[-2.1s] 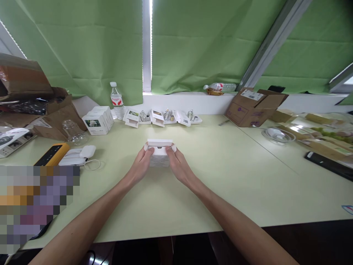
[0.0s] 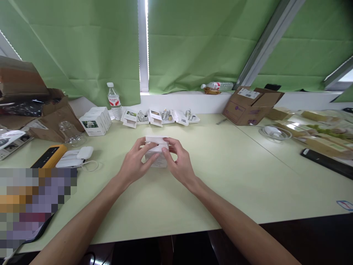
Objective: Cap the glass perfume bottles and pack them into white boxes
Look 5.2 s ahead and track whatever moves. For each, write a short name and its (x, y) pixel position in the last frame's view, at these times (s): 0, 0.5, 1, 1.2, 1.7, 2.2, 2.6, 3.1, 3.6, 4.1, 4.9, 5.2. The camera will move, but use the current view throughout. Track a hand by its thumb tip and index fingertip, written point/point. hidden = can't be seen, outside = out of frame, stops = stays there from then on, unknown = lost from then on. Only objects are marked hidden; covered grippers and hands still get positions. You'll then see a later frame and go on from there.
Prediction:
left hand: (156, 155)/(157, 146) (156, 155)/(158, 146) (150, 146)/(158, 145) (149, 146)/(157, 146) (148, 145)/(154, 143) (149, 145)/(149, 135) (149, 144)/(148, 135) (149, 144)/(148, 136) (149, 145)/(148, 134) (149, 146)/(153, 141) stops
right hand: (166, 148)/(164, 141) (165, 149)/(161, 141) (165, 149)/(161, 142) (165, 149)/(162, 141) (165, 150)/(167, 141) (170, 145)/(168, 138) (172, 143)/(171, 137) (167, 145)/(167, 140) (167, 146)/(166, 141) (167, 146)/(165, 142) stops

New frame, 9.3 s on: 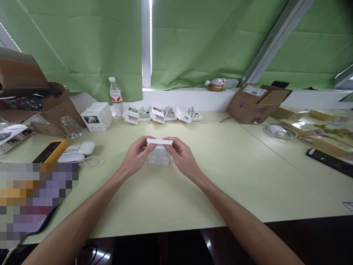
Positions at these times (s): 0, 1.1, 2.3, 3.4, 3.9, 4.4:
left hand: (155, 144)/(157, 143) (154, 145)/(157, 142) (154, 145)/(157, 143) (150, 142)/(157, 140) (146, 139)/(157, 141) (151, 142)/(157, 142)

